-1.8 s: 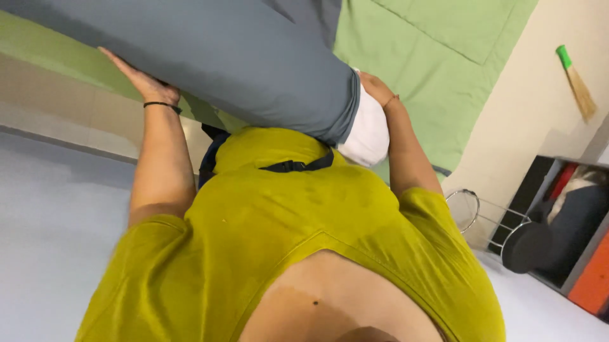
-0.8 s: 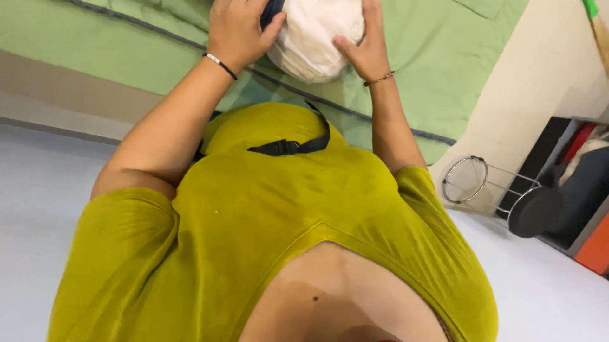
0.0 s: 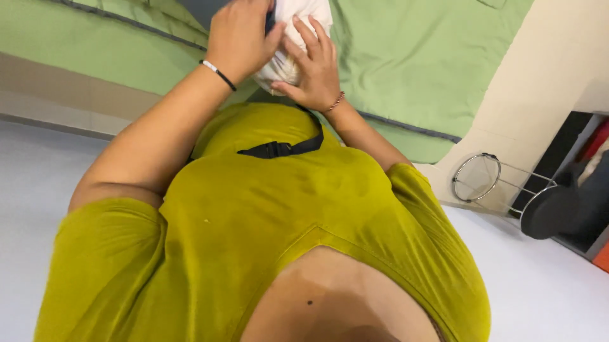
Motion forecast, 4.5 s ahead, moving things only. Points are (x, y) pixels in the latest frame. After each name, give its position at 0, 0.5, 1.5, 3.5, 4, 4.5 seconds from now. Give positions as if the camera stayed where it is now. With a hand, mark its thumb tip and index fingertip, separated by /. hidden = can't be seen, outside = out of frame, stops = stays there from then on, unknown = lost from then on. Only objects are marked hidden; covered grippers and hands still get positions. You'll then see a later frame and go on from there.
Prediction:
white bolster in a blue-grey cover: (278, 21) (269, 42) (261, 8) (292, 8) (297, 5) (302, 6)
left hand: (278, 30)/(270, 17) (292, 23)/(289, 16) (287, 56)/(286, 51) unknown
right hand: (275, 84)/(288, 38) (265, 91)/(281, 38) (289, 48)/(292, 29) (338, 4)/outside (290, 50)/(295, 17) (283, 47)/(286, 18)

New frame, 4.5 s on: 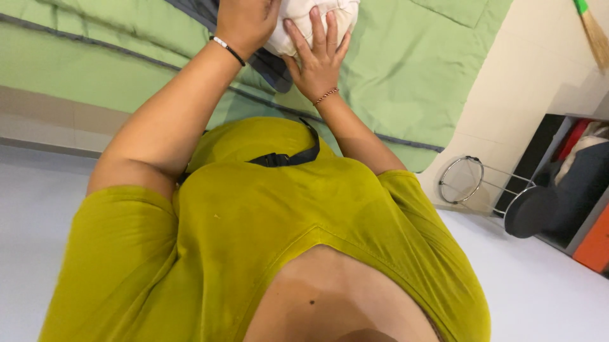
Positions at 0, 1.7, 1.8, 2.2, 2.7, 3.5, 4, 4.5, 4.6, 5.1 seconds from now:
white bolster in a blue-grey cover: (303, 13) (309, 10) (318, 7) (305, 1) (308, 6) outside outside outside outside (200, 8)
right hand: (283, 53)/(287, 24) (290, 55)/(292, 29) (298, 41)/(288, 30) (277, 54)/(277, 31) (275, 65)/(291, 23) (279, 52)/(279, 19) (285, 44)/(292, 8) (257, 40)/(257, 6) (241, 31)/(233, 11) (221, 1)/outside

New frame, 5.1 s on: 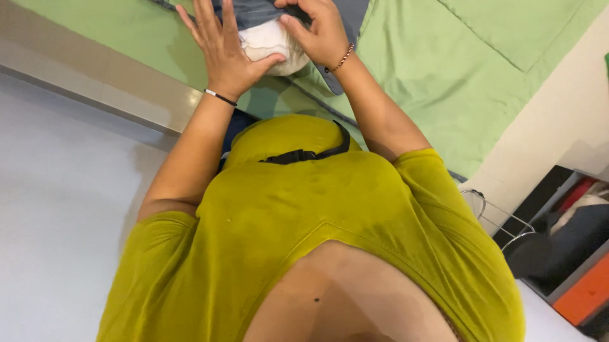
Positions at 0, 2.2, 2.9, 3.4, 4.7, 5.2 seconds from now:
white bolster in a blue-grey cover: (262, 21) (276, 32) outside (312, 13) outside outside
right hand: (282, 18)/(282, 4) (300, 32)/(304, 44) (295, 61)/(301, 71) (329, 74)/(368, 33) (336, 106)/(324, 99) (422, 118)/(429, 110)

